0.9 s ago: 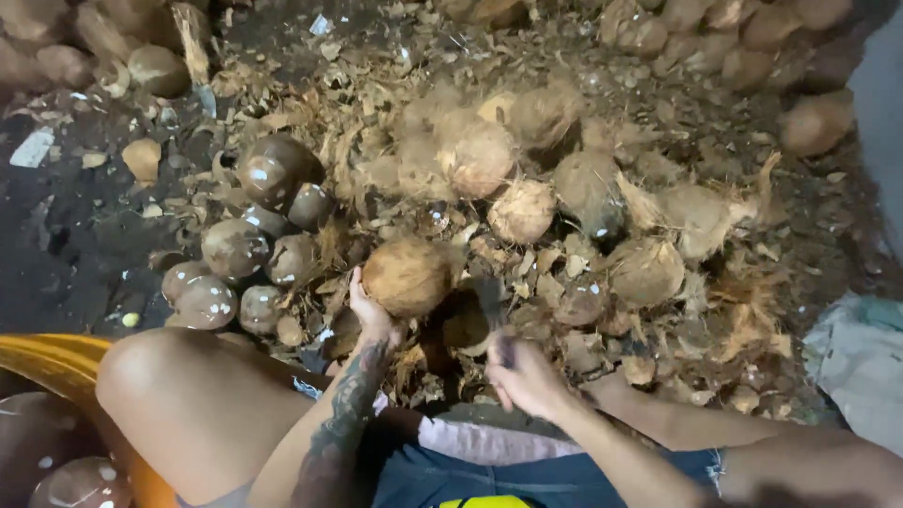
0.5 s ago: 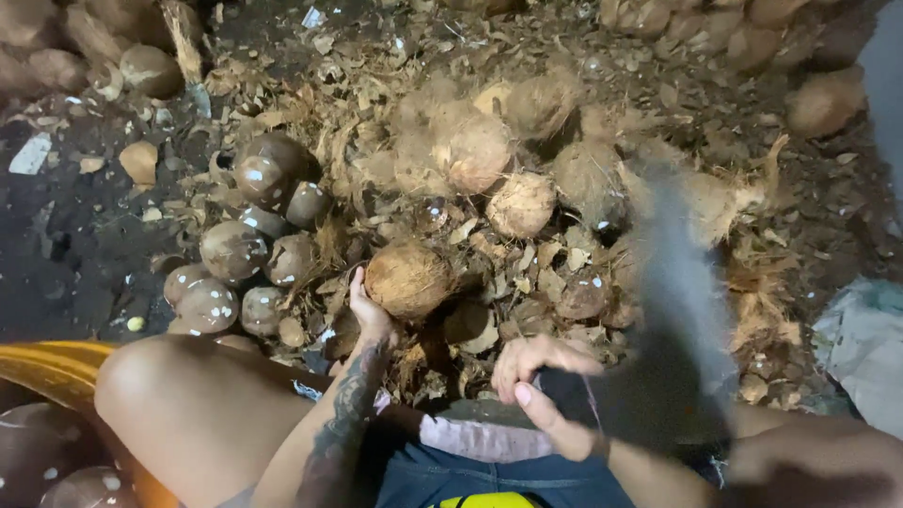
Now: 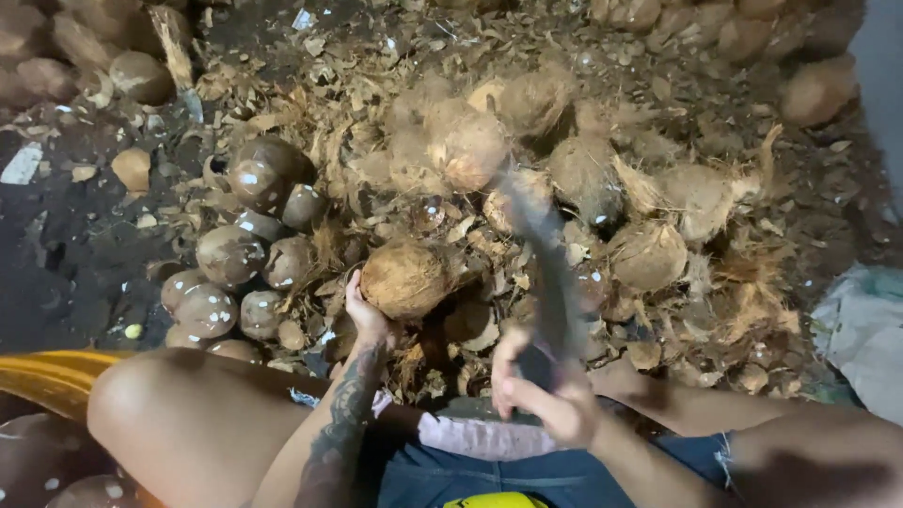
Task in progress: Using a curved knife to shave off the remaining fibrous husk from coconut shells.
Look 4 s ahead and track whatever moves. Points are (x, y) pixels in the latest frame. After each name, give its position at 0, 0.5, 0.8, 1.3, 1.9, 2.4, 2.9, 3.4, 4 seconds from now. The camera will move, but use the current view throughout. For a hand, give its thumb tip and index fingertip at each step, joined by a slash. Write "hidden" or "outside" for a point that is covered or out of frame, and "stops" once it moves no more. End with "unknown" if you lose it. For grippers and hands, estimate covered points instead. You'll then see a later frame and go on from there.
brown fibrous coconut: (404, 279) (408, 282) (405, 279) (410, 285) (426, 303) (410, 279) (417, 277) (474, 285) (518, 322)
curved knife: (550, 289) (502, 309) (536, 338) (810, 366) (801, 368) (494, 275) (495, 292) hidden hidden
left hand: (356, 277)/(371, 266) (360, 280)/(379, 267) (359, 280)/(376, 268) (364, 277)/(382, 268) (381, 273)/(410, 282) (368, 276)/(391, 272) (383, 274)/(405, 268) (438, 243)/(456, 251) (515, 276)/(520, 279)
right hand: (496, 376)/(503, 386) (488, 381)/(498, 388) (500, 374)/(496, 379) (540, 360)/(534, 367) (534, 355)/(533, 365) (500, 339)/(509, 342) (512, 355)/(524, 340) (495, 306)/(499, 299) (547, 263)/(549, 283)

